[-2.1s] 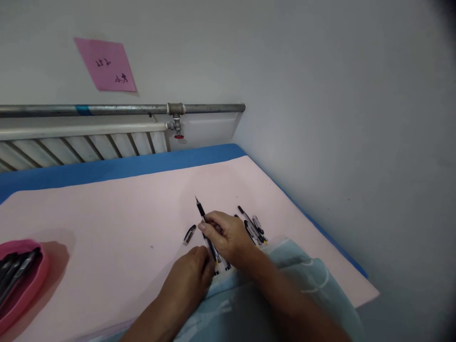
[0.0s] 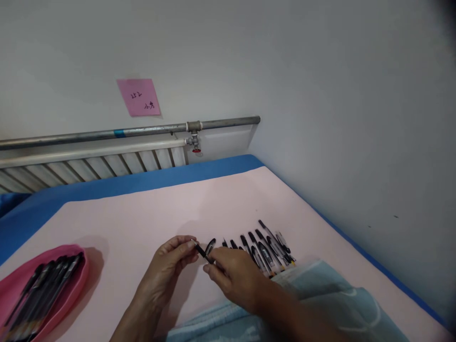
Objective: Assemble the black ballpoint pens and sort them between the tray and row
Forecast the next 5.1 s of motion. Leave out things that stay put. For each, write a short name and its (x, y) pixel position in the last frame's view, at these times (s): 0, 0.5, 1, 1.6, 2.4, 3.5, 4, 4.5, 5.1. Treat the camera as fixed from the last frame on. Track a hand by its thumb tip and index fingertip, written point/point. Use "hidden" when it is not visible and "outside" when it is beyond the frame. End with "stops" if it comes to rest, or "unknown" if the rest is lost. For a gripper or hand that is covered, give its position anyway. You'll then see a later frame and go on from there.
clear pen barrel with black grip: (209, 260) (209, 261) (208, 261) (209, 261) (195, 248) (199, 251) (207, 256) (219, 235) (203, 252)
clear pen cap with black clip: (210, 246) (210, 246) (210, 246) (210, 246) (210, 246) (210, 246) (210, 246) (204, 239) (179, 232)
left hand: (194, 242)/(193, 239) (191, 236)/(194, 237) (196, 238)/(198, 240) (195, 238)/(199, 238) (174, 231)/(173, 233) (181, 232)/(177, 237) (188, 235)/(188, 240) (203, 242)/(203, 245) (179, 233)/(181, 228)
right hand: (209, 266)/(214, 272) (208, 264)/(206, 268) (206, 264)/(204, 271) (207, 264)/(205, 271) (208, 260)/(206, 258) (208, 262)/(212, 263) (209, 262)/(210, 263) (220, 241)/(219, 243) (209, 259)/(210, 264)

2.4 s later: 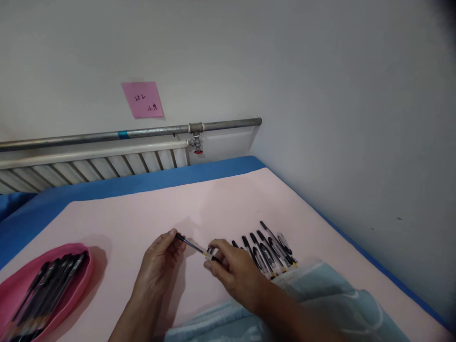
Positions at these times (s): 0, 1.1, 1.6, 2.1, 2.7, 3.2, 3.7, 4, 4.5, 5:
clear pen barrel with black grip: (197, 248) (201, 251) (209, 256) (221, 236) (205, 252) (212, 251) (89, 259) hidden hidden hidden
clear pen cap with black clip: (212, 246) (212, 246) (212, 246) (206, 239) (182, 232) (198, 238) (57, 238) hidden hidden hidden
left hand: (177, 231)/(175, 233) (183, 232)/(180, 237) (191, 235)/(191, 240) (205, 243)/(205, 246) (182, 233)/(184, 228) (200, 238)/(199, 239) (99, 235)/(104, 237) unknown
right hand: (210, 260)/(208, 259) (210, 262)/(214, 263) (211, 262)/(212, 263) (222, 241)/(221, 243) (211, 259)/(211, 264) (212, 255)/(211, 260) (208, 250)/(206, 254) (206, 254)/(206, 261) (237, 223)/(233, 228) (249, 223)/(245, 223)

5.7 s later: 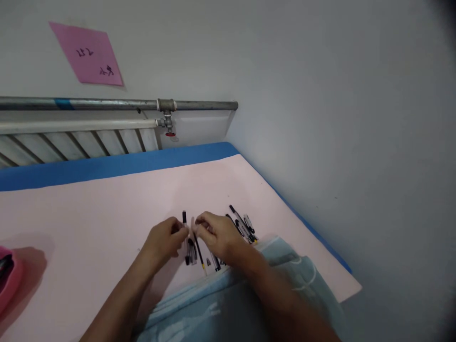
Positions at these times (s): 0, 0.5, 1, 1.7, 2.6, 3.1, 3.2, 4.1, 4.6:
clear pen barrel with black grip: (186, 231) (205, 206) (197, 212) (180, 234) (179, 235) (180, 235) (179, 235) (185, 229) (184, 231)
black ink refill: (199, 250) (199, 254) (170, 224) (142, 207) (141, 208) (143, 208) (142, 208) (150, 204) (153, 205)
left hand: (189, 229)/(185, 235) (196, 233)/(193, 238) (173, 209)/(174, 218) (140, 200)/(137, 199) (139, 199)/(137, 199) (140, 200)/(137, 200) (140, 200)/(137, 199) (167, 207)/(166, 213) (167, 209)/(166, 215)
right hand: (195, 227)/(196, 228) (206, 216)/(205, 211) (199, 222)/(196, 220) (189, 242)/(183, 242) (189, 244)/(184, 244) (190, 244)/(185, 243) (190, 243)/(185, 243) (192, 236)/(188, 238) (193, 237)/(190, 240)

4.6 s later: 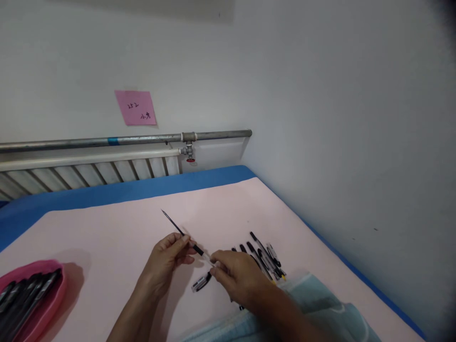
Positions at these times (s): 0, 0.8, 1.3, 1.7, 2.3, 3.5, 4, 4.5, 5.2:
clear pen barrel with black grip: (207, 259) (208, 256) (205, 258) (224, 238) (224, 238) (207, 259) (208, 261) (206, 265) (205, 265)
silver pen tip cone: (232, 298) (232, 298) (232, 298) (232, 298) hidden (187, 230) (194, 232) (193, 234) hidden
left hand: (191, 235)/(189, 241) (195, 235)/(194, 239) (183, 230)/(185, 233) (224, 276)/(223, 281) (234, 286)/(232, 297) (187, 234)/(189, 231) (195, 234)/(194, 235) (193, 235)/(195, 237) (193, 235)/(193, 238)
right hand: (215, 267)/(212, 270) (215, 264)/(210, 264) (211, 268)/(206, 266) (224, 245)/(222, 243) (225, 246)/(222, 241) (210, 268)/(210, 272) (208, 268)/(208, 272) (209, 270)/(207, 280) (205, 271)/(201, 274)

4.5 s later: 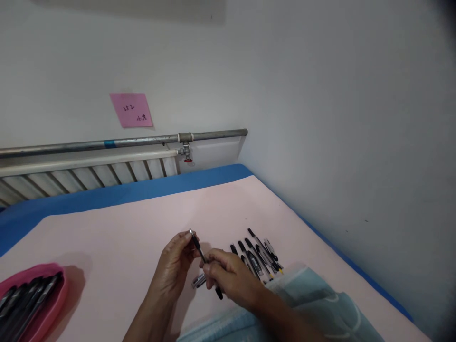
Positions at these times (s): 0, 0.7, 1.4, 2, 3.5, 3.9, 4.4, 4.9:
clear pen barrel with black grip: (205, 261) (205, 262) (198, 250) (197, 248) (200, 249) (215, 242) (207, 251) (203, 256)
clear pen cap with black clip: (199, 280) (199, 280) (199, 280) (199, 280) (199, 280) (199, 280) (180, 240) (172, 235)
left hand: (191, 233)/(194, 235) (192, 233)/(192, 237) (175, 230)/(175, 230) (175, 231)/(174, 232) (180, 231)/(177, 235) (203, 249)/(201, 254) (181, 238)/(182, 241) (171, 235)/(173, 233)
right hand: (208, 266)/(206, 275) (204, 268)/(200, 271) (208, 261)/(207, 261) (208, 259)/(209, 256) (209, 257)/(210, 263) (215, 248)/(212, 247) (210, 254)/(207, 256) (208, 260)/(204, 262)

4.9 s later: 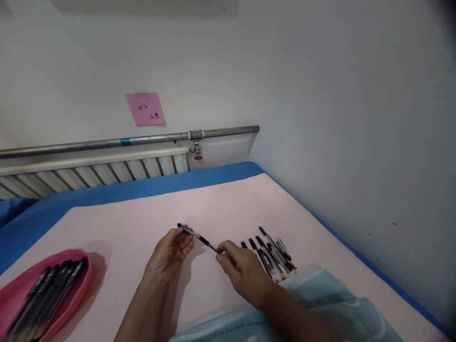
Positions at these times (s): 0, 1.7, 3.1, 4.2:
clear pen barrel with black grip: hidden (238, 271) (244, 231) (244, 227)
black ink refill: hidden hidden (244, 272) (221, 254)
right hand: (220, 255)/(217, 256) (239, 232)/(236, 231) (240, 243)/(237, 235) (242, 237)/(238, 231)

